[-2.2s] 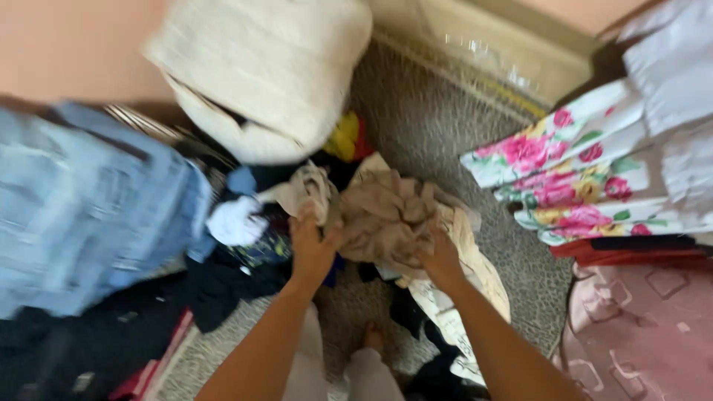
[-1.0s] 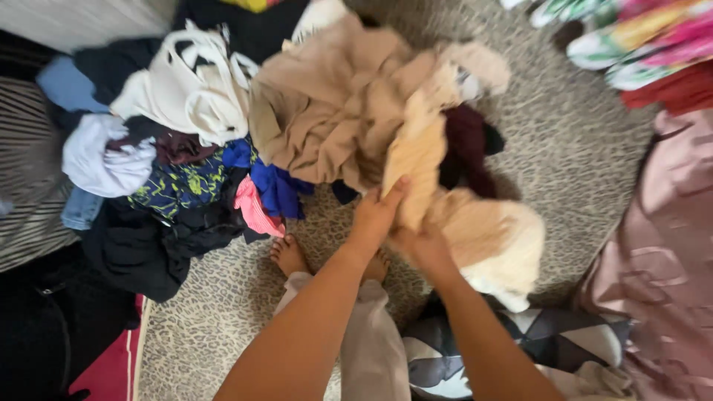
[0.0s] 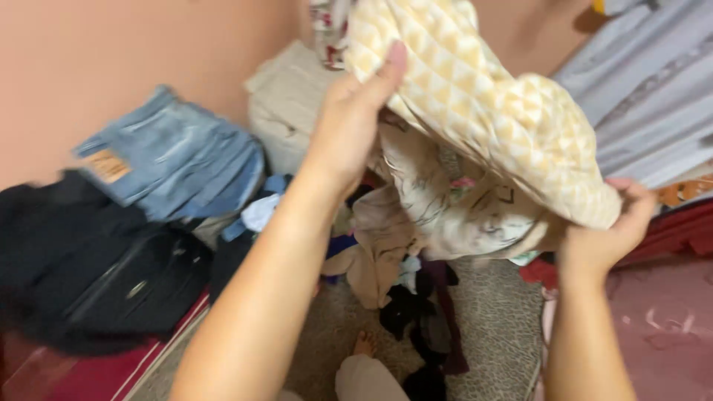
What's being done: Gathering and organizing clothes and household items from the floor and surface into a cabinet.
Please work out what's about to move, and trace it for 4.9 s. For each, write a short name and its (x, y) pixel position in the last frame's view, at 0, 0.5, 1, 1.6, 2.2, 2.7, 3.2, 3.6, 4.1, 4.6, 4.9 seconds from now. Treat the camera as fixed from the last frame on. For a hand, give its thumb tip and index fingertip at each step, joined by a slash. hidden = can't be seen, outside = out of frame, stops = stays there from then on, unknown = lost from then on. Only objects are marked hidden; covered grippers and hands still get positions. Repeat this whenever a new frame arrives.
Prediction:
cream cat-print cloth: (479, 139) (270, 314) outside outside (203, 389) (202, 375) stops
large tan garment: (373, 245) (373, 245) (373, 245) (373, 245) (373, 245) (373, 245) (373, 245) (373, 245) (379, 229) (378, 241) (373, 233)
left hand: (394, 58)/(422, 62) outside outside outside outside (242, 343)/(232, 327) (322, 265)/(308, 261) (324, 230)/(310, 227) (372, 211)/(359, 195) (384, 230)/(369, 209) (370, 230)/(360, 221)
right hand: (573, 188)/(604, 186) (337, 310)/(336, 287) (158, 388)/(176, 366) (227, 400)/(231, 381) (294, 339)/(298, 328) (359, 313)/(370, 298) (411, 267)/(419, 261) (424, 242)/(443, 246) (423, 253)/(449, 264) (435, 270)/(436, 285) (398, 235)/(402, 245)

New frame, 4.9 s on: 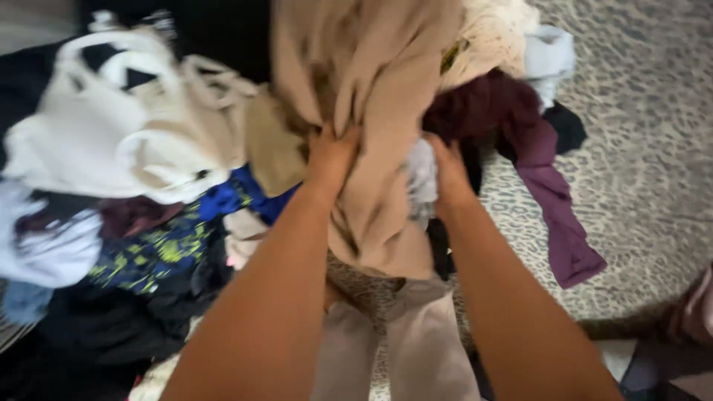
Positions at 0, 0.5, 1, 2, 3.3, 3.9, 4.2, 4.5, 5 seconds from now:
large tan garment: (368, 123) outside outside (154, 247) (404, 288) (465, 197) (303, 254) (112, 396) outside
light blue garment: outside outside outside (26, 214) (148, 198) (236, 185) (126, 333) outside outside
plum garment: (518, 139) (178, 21) outside stops
left hand: (357, 133)/(320, 108) (113, 229)/(100, 211) (24, 278)/outside (139, 315)/(115, 314) (229, 342)/(229, 332) (222, 248)/(220, 238) (235, 360)/(238, 323) outside outside
right hand: (442, 130)/(450, 127) (32, 192)/(92, 96) (5, 219)/outside (101, 268)/(70, 235) (275, 167)/(261, 131) (411, 157)/(424, 104) (299, 289)/(287, 255) outside outside

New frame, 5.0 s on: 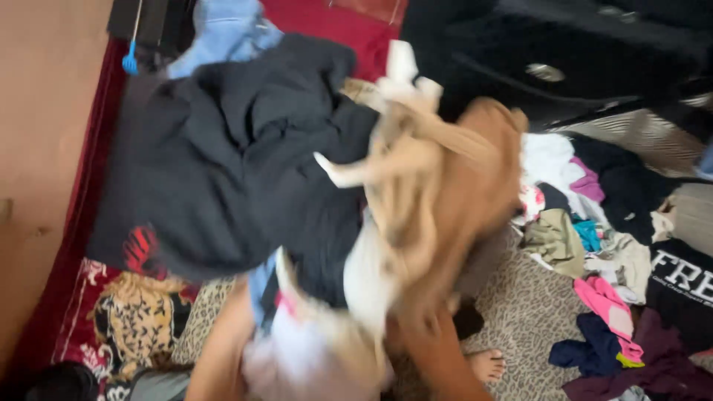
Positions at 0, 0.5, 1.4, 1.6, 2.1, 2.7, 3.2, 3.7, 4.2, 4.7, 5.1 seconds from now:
large tan garment: (468, 200) (391, 245) (425, 239) stops
light blue garment: (228, 33) (272, 173) (256, 168) stops
mustard yellow garment: outside outside outside outside outside outside outside outside (646, 280) (655, 270) (650, 264)
black lettered shirt: (682, 284) (682, 284) (682, 284) (682, 284) (682, 284) (682, 284) (682, 284) (682, 284) (601, 316) (610, 317) (604, 311)
left hand: (281, 275)/(289, 264) (305, 253)/(275, 236) (580, 309)/(589, 259) (631, 307)/(647, 260) (626, 256)/(641, 200) (587, 213)/(613, 194) (574, 314)/(589, 289) (525, 192)/(516, 174) (552, 285)/(544, 280) (517, 169)/(493, 152) (484, 158)/(474, 154)
right hand: (412, 318)/(408, 304) (379, 272)/(388, 253) (614, 385)/(620, 386) (671, 392)/(687, 392) (647, 269)/(701, 256) (625, 239)/(658, 224) (657, 331)/(652, 294) outside (638, 306)/(655, 292) stops

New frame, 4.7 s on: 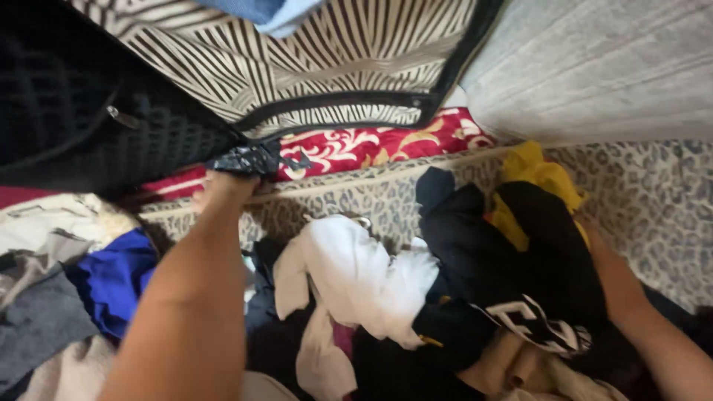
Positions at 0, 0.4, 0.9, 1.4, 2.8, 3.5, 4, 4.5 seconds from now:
plum garment: outside outside outside outside (423, 274) outside outside (22, 385)
mustard yellow garment: (537, 184) (529, 180) (552, 198) (483, 384) outside hidden outside outside
black lettered shirt: (535, 290) (526, 283) (531, 292) outside hidden hidden hidden hidden
left hand: (264, 172)/(224, 172) (258, 180)/(252, 181) (309, 234)/(259, 215) (385, 349)/(385, 358) (330, 307)/(383, 318) outside outside outside
right hand: (565, 255)/(572, 217) (559, 251)/(571, 218) (593, 270)/(610, 247) outside outside unknown

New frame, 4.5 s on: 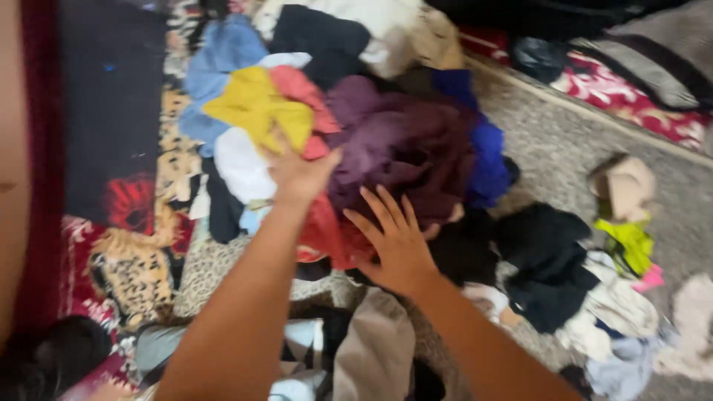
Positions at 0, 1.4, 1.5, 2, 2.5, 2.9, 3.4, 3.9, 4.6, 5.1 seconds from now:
plum garment: (396, 145) (387, 128) stops
mustard yellow garment: (262, 106) hidden hidden hidden hidden hidden (201, 172) stops
neon green garment: (627, 245) (627, 245) (616, 238) (674, 271) (632, 226) (597, 210) (540, 200) (209, 118) (235, 81) (235, 81)
cream lace garment: (688, 329) (706, 344) (694, 348) outside (670, 334) (654, 325) (618, 274) (375, 84) (358, 95) (358, 95)
light gray garment: (624, 368) (624, 368) (627, 360) (566, 361) (596, 323) (571, 305) (560, 328) (344, 209) (343, 199) (343, 199)
beige bra: (624, 187) (624, 187) (624, 187) (624, 187) (624, 187) (604, 182) (583, 195) stops
left hand: (342, 152)/(264, 123) (601, 299)/(610, 251) (587, 281)/(591, 252) (642, 314)/(678, 283) (622, 270)/(628, 248) (586, 238)/(580, 207) (533, 282)/(527, 263) (333, 205)/(299, 162) (328, 162)/(284, 84) (502, 297)/(491, 280)
right hand: (358, 262)/(353, 215) (638, 357)/(667, 351) (640, 372)/(657, 364) (601, 384)/(584, 393) (615, 326)/(603, 318) (579, 303)/(566, 292) (571, 273)/(564, 254) (335, 195)/(344, 168) (448, 255)/(451, 245) (490, 306)/(492, 315)

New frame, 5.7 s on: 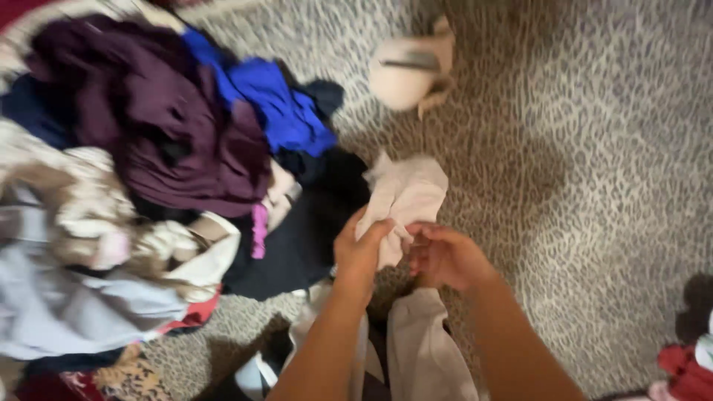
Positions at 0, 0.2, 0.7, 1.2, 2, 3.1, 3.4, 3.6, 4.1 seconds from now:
small white garment: (401, 200) (319, 130) (298, 154) (98, 274) (108, 211) outside outside stops
beige bra: (410, 70) (410, 70) (416, 117) outside (83, 240) hidden hidden hidden hidden
left hand: (385, 221)/(371, 209) (319, 183)/(300, 160) (289, 206)/(266, 186) outside (62, 314)/(13, 291) outside outside outside outside
right hand: (425, 232)/(413, 224) (416, 160)/(418, 137) (395, 138)/(412, 117) outside (82, 318)/(11, 242) outside outside outside outside/(7, 253)

